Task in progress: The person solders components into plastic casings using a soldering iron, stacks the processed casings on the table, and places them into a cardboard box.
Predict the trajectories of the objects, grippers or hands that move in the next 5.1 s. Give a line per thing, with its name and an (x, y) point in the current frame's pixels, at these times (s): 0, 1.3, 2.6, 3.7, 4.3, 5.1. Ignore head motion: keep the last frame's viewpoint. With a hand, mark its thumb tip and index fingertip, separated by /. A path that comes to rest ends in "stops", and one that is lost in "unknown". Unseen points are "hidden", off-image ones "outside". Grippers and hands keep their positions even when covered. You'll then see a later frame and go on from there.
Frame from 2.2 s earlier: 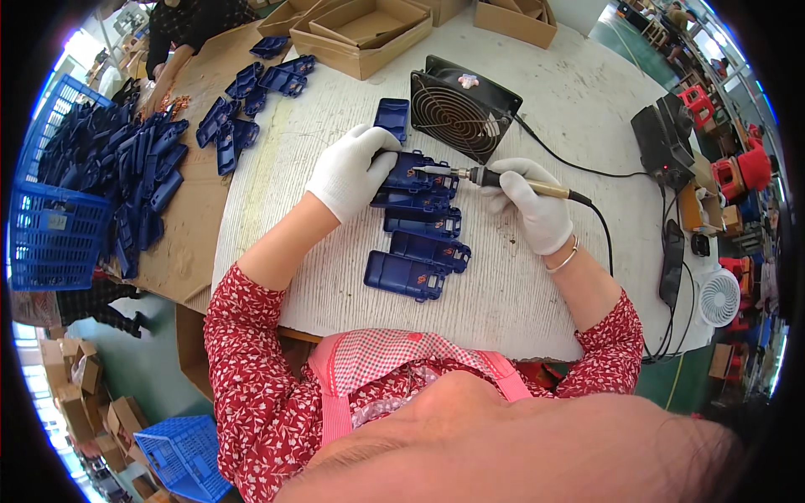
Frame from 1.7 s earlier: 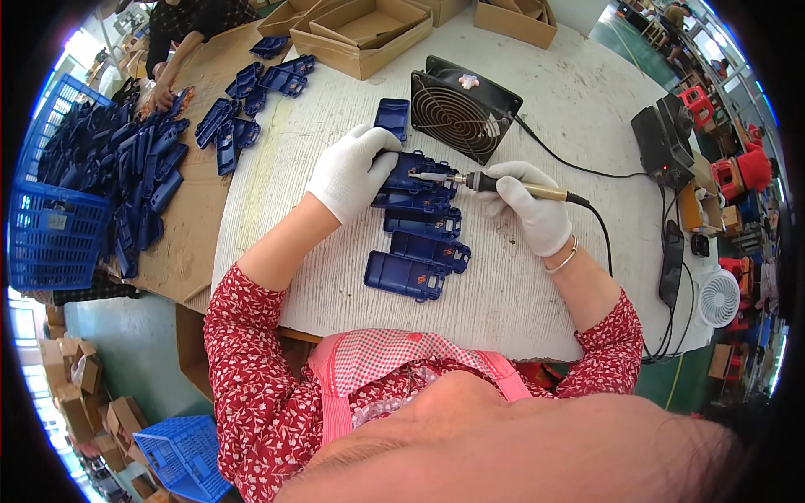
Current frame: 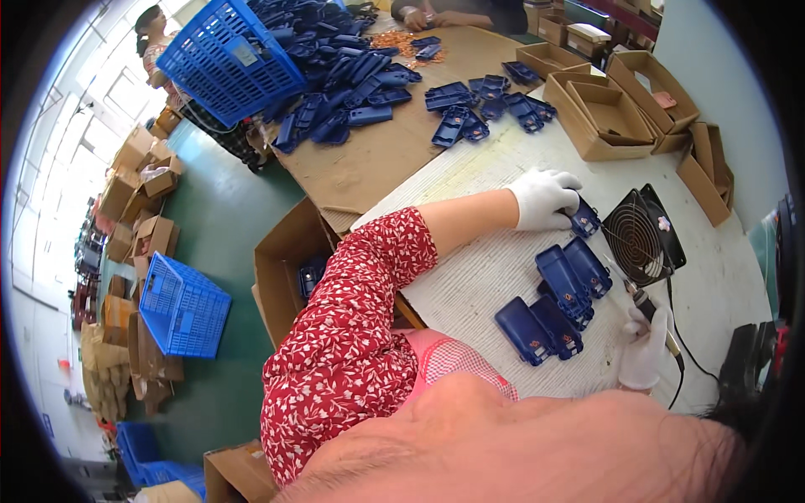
soldering iron: (654, 317) (640, 314) (634, 315) (654, 312) (654, 311) (652, 306)
blue plastic casing: (562, 280) (562, 280) (562, 280) (573, 311) (559, 340) (521, 267)
blue plastic casing: (580, 216) (585, 254) (586, 255) (601, 288) (601, 288) (533, 219)
blue plastic casing: (525, 331) (525, 331) (525, 331) (525, 331) (515, 351) (503, 303)
left hand: (566, 226)/(565, 214) (559, 255)/(561, 245) (558, 255)/(564, 247) (548, 304)/(556, 291) (516, 351)/(597, 327) (503, 271)/(533, 248)
right hand: (663, 310)/(647, 300) (648, 308)/(640, 300) (640, 309)/(634, 302) (662, 308)/(652, 300) (661, 305)/(652, 296) (660, 297)/(653, 291)

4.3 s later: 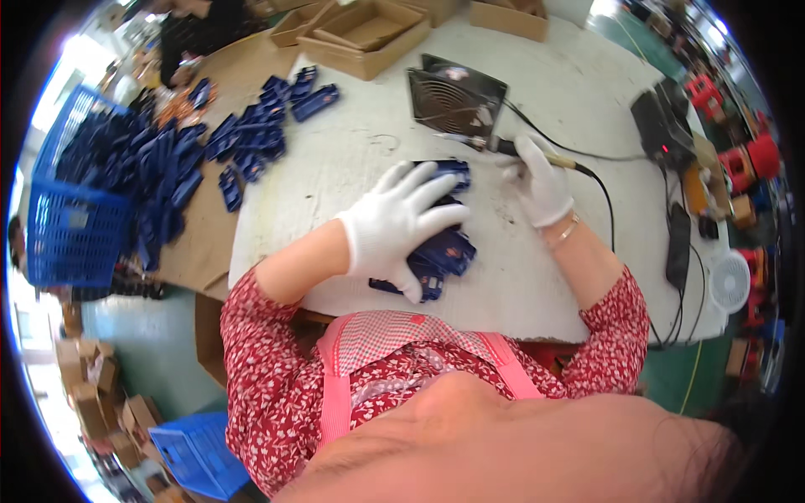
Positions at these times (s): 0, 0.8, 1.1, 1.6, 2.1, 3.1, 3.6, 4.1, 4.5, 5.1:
soldering iron: (521, 151) (516, 148) (516, 145) (517, 146) (518, 147) (519, 150) (520, 153) (518, 150) (513, 158) (506, 165)
blue plastic casing: (440, 245) (367, 211) (336, 188) (353, 152) (333, 158) (331, 165) hidden hidden hidden hidden
blue plastic casing: (440, 175) (338, 170) (347, 203) stops
blue plastic casing: (409, 284) (376, 259) stops
stack of blue plastic casings: hidden hidden hidden hidden (335, 160) (332, 167) (336, 164) (360, 148) (410, 157) (411, 158)
left hand: (412, 282)/(463, 209) (354, 227)/(361, 190) (342, 203)/(340, 168) (352, 168)/(349, 140) (337, 178)/(314, 145) (307, 161)/(289, 127) (324, 189)/(313, 158) (343, 182)/(343, 158) (375, 183)/(394, 163) (377, 186)/(395, 164)
right hand: (523, 141)/(509, 140) (517, 135)/(507, 135) (517, 135)/(505, 133) (516, 135)/(506, 136) (517, 135)/(505, 135) (518, 137)/(506, 137) (517, 140)/(508, 142) (520, 138)/(507, 141) (512, 147)/(497, 145) (499, 157)/(489, 158)

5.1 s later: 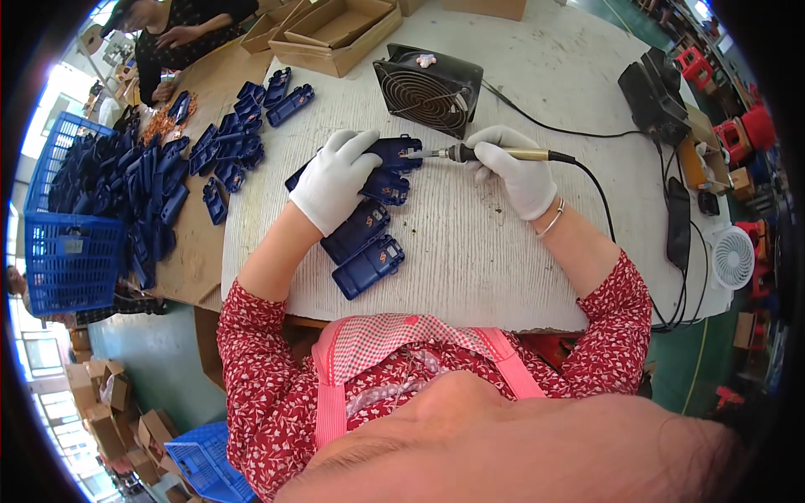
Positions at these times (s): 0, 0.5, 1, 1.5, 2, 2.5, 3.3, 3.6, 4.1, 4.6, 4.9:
soldering iron: (491, 153) (488, 154) (504, 138) (503, 139) (502, 140) (507, 143) (497, 141) (501, 142) (505, 142) stops
stack of blue plastic casings: (391, 155) (391, 154) (333, 149) (333, 149) (319, 164) (314, 173) (350, 211) (327, 187) (369, 234) (367, 231) (371, 262)
left hand: (358, 187)/(375, 162) (360, 186)/(376, 163) (309, 190)/(317, 161) (294, 177)/(284, 157) (319, 183)/(305, 139) (320, 198)/(306, 154) (345, 229)/(348, 187) (332, 208)/(334, 167) (376, 253)/(365, 191) (369, 246)/(371, 180) (375, 281)/(377, 199)
right hand: (483, 145)/(472, 147) (481, 148)/(470, 148) (503, 128)/(488, 128) (503, 129)/(488, 131) (502, 129)/(487, 129) (502, 129)/(486, 131) (494, 134)/(481, 131) (496, 133)/(482, 131) (498, 132)/(484, 133) (501, 127)/(486, 126) (502, 128)/(488, 127)

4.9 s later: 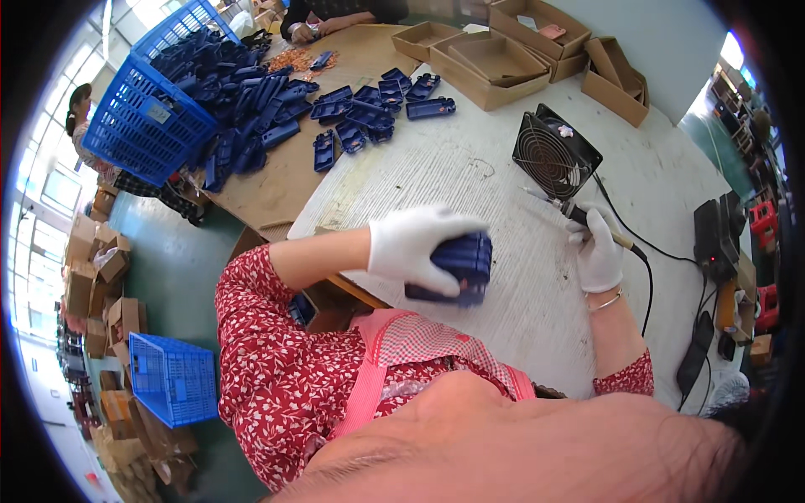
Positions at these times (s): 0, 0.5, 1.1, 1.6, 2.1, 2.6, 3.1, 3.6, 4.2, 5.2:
stack of blue plastic casings: (455, 267) (450, 298) (449, 299) (449, 303) (434, 291) (424, 273) (221, 249) hidden hidden hidden
left hand: (451, 284)/(483, 219) (435, 314)/(466, 260) (431, 319)/(474, 270) (430, 323)/(471, 275) (424, 313)/(452, 256) (422, 294)/(440, 232) (223, 239)/(201, 232) (284, 396)/(297, 367) (427, 392)/(466, 382) (581, 264)/(642, 238)

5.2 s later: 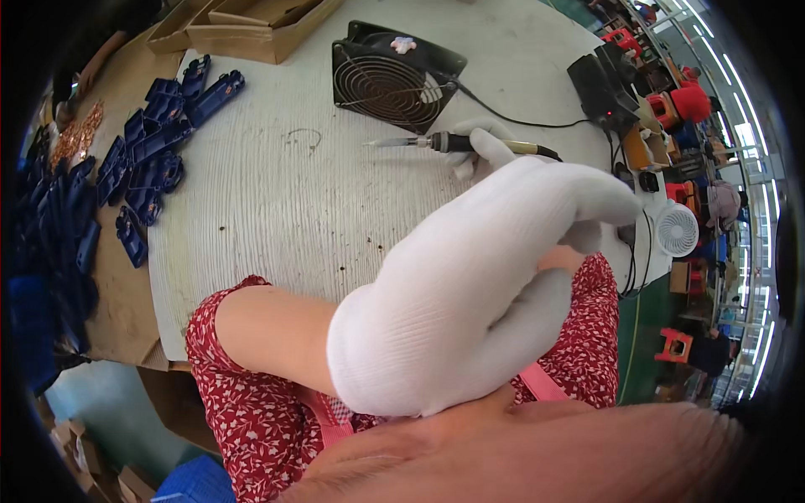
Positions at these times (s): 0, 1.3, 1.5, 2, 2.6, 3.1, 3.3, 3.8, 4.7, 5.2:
loose bunch of blue plastic casings: (157, 145) (157, 145) (165, 130) (166, 125) (169, 133) (173, 140) (173, 140) (173, 140) (195, 166) (185, 165)
left hand: (531, 268)/(613, 209) (171, 68)/(134, 54) (179, 95)/(162, 85) (156, 95)/(148, 93) (165, 103)/(146, 111) (110, 111)/(98, 117) (97, 121)/(84, 145) (133, 123)/(134, 100) (156, 118)/(154, 85) (128, 168)/(115, 155)
right hand: (475, 132)/(454, 131) (462, 138)/(447, 135) stops

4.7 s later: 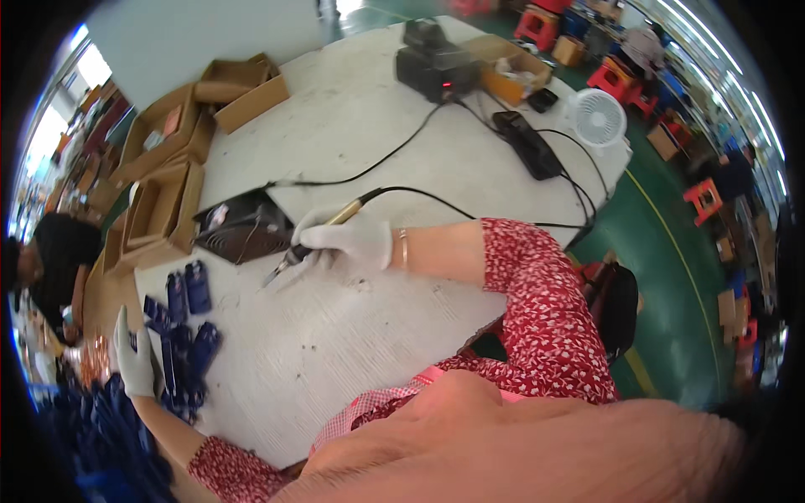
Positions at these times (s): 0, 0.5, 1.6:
left hand: (141, 332)/(126, 310) (145, 370)/(131, 364) (143, 325)/(136, 320)
right hand: (307, 237)/(299, 243) (314, 229)/(305, 237) (318, 224)/(309, 233)

